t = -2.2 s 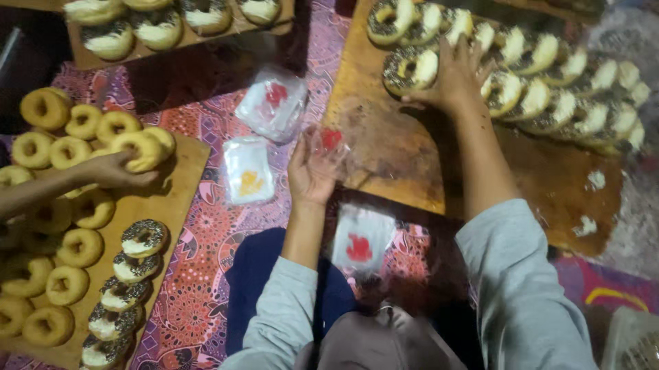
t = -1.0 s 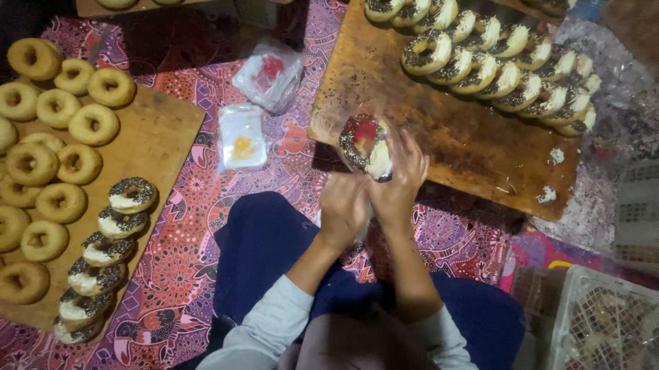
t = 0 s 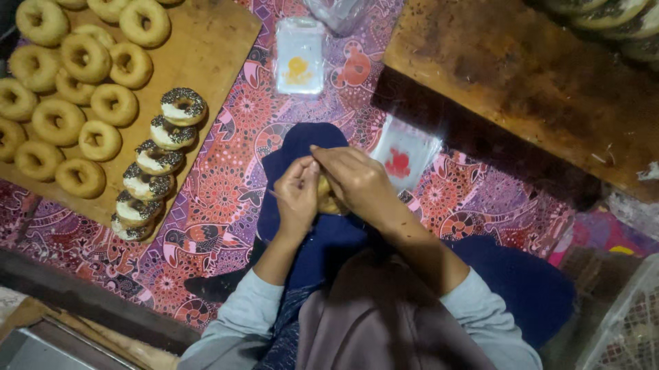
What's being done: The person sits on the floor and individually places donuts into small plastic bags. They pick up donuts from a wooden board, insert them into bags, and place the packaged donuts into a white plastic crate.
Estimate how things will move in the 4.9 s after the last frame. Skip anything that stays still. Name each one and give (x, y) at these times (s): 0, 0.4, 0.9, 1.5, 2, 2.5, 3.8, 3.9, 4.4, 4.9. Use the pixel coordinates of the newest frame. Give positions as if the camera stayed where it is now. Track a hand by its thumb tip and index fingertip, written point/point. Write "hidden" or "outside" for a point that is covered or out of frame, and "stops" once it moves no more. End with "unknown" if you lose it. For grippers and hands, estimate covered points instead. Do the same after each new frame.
chocolate sprinkle and cheese donut: (327, 192) (342, 168) (335, 196) (342, 150) (323, 164) (368, 169) (444, 182) stops
chocolate sprinkle and cheese donut: outside outside outside outside outside outside outside outside outside (447, 42)
clear plastic bag with red print: (327, 192) (341, 163) (335, 196) (341, 153) (322, 164) (367, 169) (444, 183) stops
clear plastic bag with red print: (403, 156) (403, 156) (403, 156) (403, 156) (403, 156) (403, 156) (425, 109) (416, 95) (380, 20) (418, 36)
left hand: (316, 163)/(320, 156) (327, 175)/(329, 166) (308, 170)/(319, 167) (322, 129)/(325, 126) (305, 172)/(301, 189) (347, 143)/(341, 142) (428, 100)/(428, 82) (425, 60)/(426, 46) outside (375, 6)/outside
right hand: (325, 169)/(319, 150) (366, 186)/(363, 156) (361, 164)/(349, 164) (378, 121)/(371, 139) (350, 176)/(350, 182) (377, 154)/(381, 148) (433, 135)/(454, 105) (436, 116)/(442, 92) outside (428, 78)/(472, 30)

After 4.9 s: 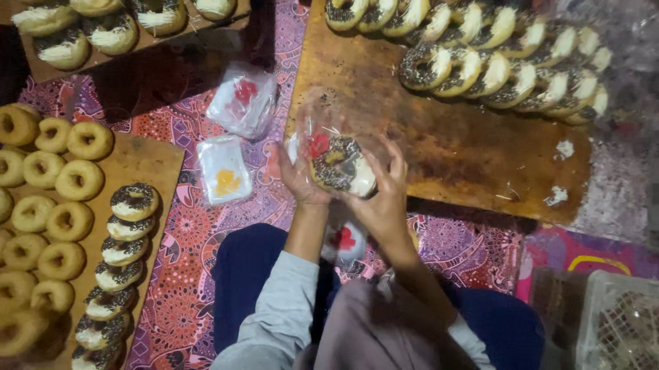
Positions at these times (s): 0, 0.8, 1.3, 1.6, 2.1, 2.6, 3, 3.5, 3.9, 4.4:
chocolate sprinkle and cheese donut: (344, 166) (327, 217) (283, 316) (290, 314) (294, 306) (297, 300) (285, 272) (348, 266) (410, 247) (412, 247)
clear plastic bag with red print: (329, 149) (329, 230) (280, 314) (288, 318) (292, 305) (296, 295) (285, 272) (348, 266) (410, 247) (412, 249)
left hand: (280, 146)/(306, 121) (354, 280)/(338, 251) (264, 282)/(268, 274) (274, 293)/(276, 284) (282, 294)/(283, 285) (265, 291)/(266, 272) (253, 286)/(260, 291) (328, 271)/(325, 271) (346, 218)/(348, 211) (347, 212)/(337, 191)
right hand: (343, 192)/(363, 150) (339, 231)/(347, 188) (285, 299)/(286, 290) (288, 271)/(278, 255) (297, 287)/(289, 272) (317, 296)/(312, 273) (315, 259)/(317, 267) (365, 250)/(369, 240) (416, 233)/(435, 217) (369, 225)/(372, 212)

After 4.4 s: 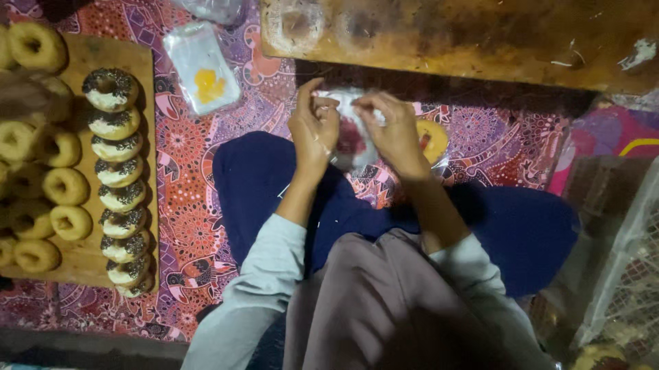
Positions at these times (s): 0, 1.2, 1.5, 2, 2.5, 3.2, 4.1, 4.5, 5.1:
chocolate sprinkle and cheese donut: hidden outside (348, 22) (344, 43) (289, 151) (239, 246) (230, 201) (244, 210) (243, 222)
clear plastic bag with red print: (347, 128) (302, 21) (340, 22) (347, 24) (307, 143) (260, 225) (237, 189) (251, 204) (251, 213)
left hand: (334, 105)/(319, 77) (285, 7)/outside (290, 7)/outside (368, 108)/(315, 76) (321, 182)/(310, 160) (249, 204)/(249, 194) (247, 190)/(209, 176) (227, 192)/(226, 179) (231, 206)/(233, 223)
right hand: (362, 117)/(364, 101) outside (349, 66)/outside (348, 81)/(382, 27) (324, 155)/(325, 108) (266, 206)/(245, 193) (287, 162)/(288, 157) (264, 173)/(262, 169) (277, 179)/(286, 188)

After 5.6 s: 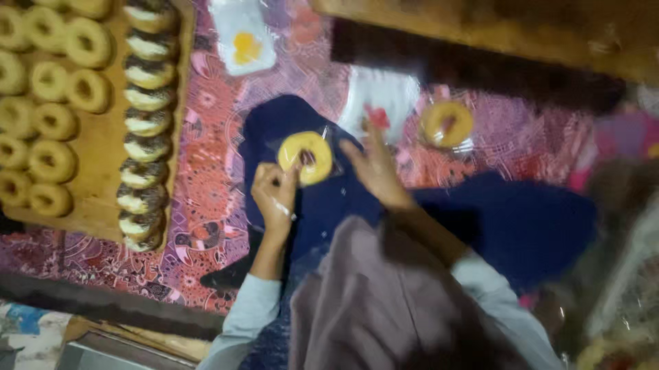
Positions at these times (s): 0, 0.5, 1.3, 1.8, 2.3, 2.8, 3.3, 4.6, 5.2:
chocolate sprinkle and cheese donut: hidden hidden (562, 205) outside outside outside hidden hidden hidden
chocolate sprinkle and cheese donut: (447, 123) (498, 153) (585, 203) outside outside outside outside hidden hidden
chocolate sprinkle and cheese donut: (306, 157) (498, 125) (610, 210) outside outside outside outside hidden hidden
clear plastic bag with red print: hidden hidden (562, 205) outside outside outside hidden hidden hidden
clear plastic bag with red print: (447, 125) (498, 154) (585, 203) outside outside outside outside hidden hidden
clear plastic bag with red print: (306, 157) (498, 125) (610, 210) outside outside outside outside hidden hidden
clear plastic bag with red print: (380, 106) (380, 106) (380, 106) (380, 106) (380, 106) (400, 105) (412, 124) (454, 1) outside
left hand: (299, 167)/(287, 182) (454, 113)/(438, 100) (536, 169)/(557, 149) (399, 84)/(388, 69) (383, 79)/(382, 75) (415, 111)/(401, 99) (416, 108)/(421, 98) outside outside
right hand: (343, 143)/(357, 123) (492, 121)/(505, 121) (575, 214)/(605, 190) outside outside (658, 336)/outside (625, 285)/(634, 261) (467, 18)/(470, 7) outside

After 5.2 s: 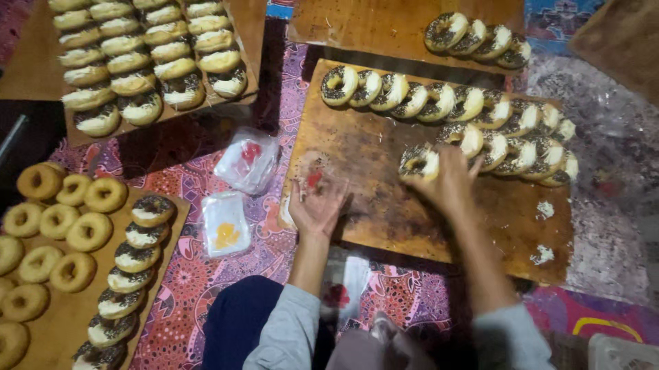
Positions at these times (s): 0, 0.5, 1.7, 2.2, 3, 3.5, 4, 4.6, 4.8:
chocolate sprinkle and cheese donut: (419, 164) (356, 260) outside outside outside outside (275, 346) (374, 338) (374, 338)
clear plastic bag with red print: (316, 187) (358, 247) outside outside outside outside (275, 345) (374, 338) (374, 338)
left hand: (292, 182)/(310, 173) (337, 233)/(349, 213) (251, 368)/(257, 355) outside/(260, 360) outside/(246, 363) (239, 359)/(254, 352) (260, 360)/(261, 364) (331, 288)/(332, 282) (331, 296)/(333, 290)
right hand: (404, 185)/(436, 149) (347, 262)/(378, 227) (282, 332)/(274, 308) (276, 340)/(265, 318) (296, 358)/(298, 328) (292, 348)/(279, 345) (310, 335)/(317, 328) (374, 297)/(374, 290) (359, 288)/(372, 278)

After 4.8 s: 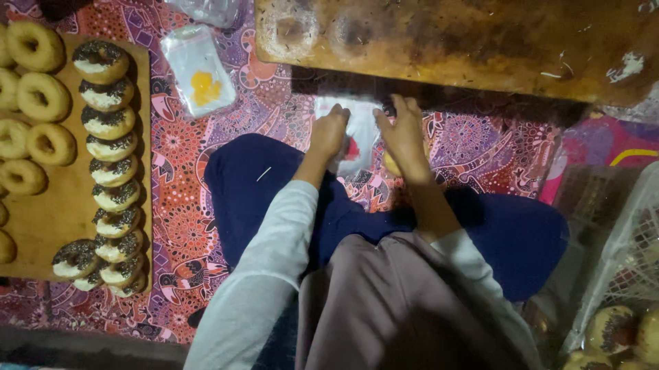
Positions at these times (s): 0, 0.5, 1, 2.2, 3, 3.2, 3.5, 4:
chocolate sprinkle and cheese donut: hidden hidden hidden (377, 49) (275, 214) (267, 221) (262, 206) (256, 183)
clear plastic bag with red print: (349, 137) (381, 129) (526, 10) (435, 10) (176, 329) (238, 279) (273, 244) (306, 212)
left hand: (343, 126)/(345, 120) (346, 99)/(338, 81) (369, 39)/(360, 22) (366, 61)/(380, 35) (251, 193)/(254, 184) (240, 194)/(242, 186) (253, 194)/(259, 189) (267, 172)/(268, 172)
right hand: (377, 110)/(393, 97) (392, 121)/(391, 103) (390, 87)/(393, 64) (370, 89)/(412, 13) (280, 198)/(283, 187) (262, 217)/(249, 198) (262, 191)/(250, 158) (265, 182)/(261, 156)

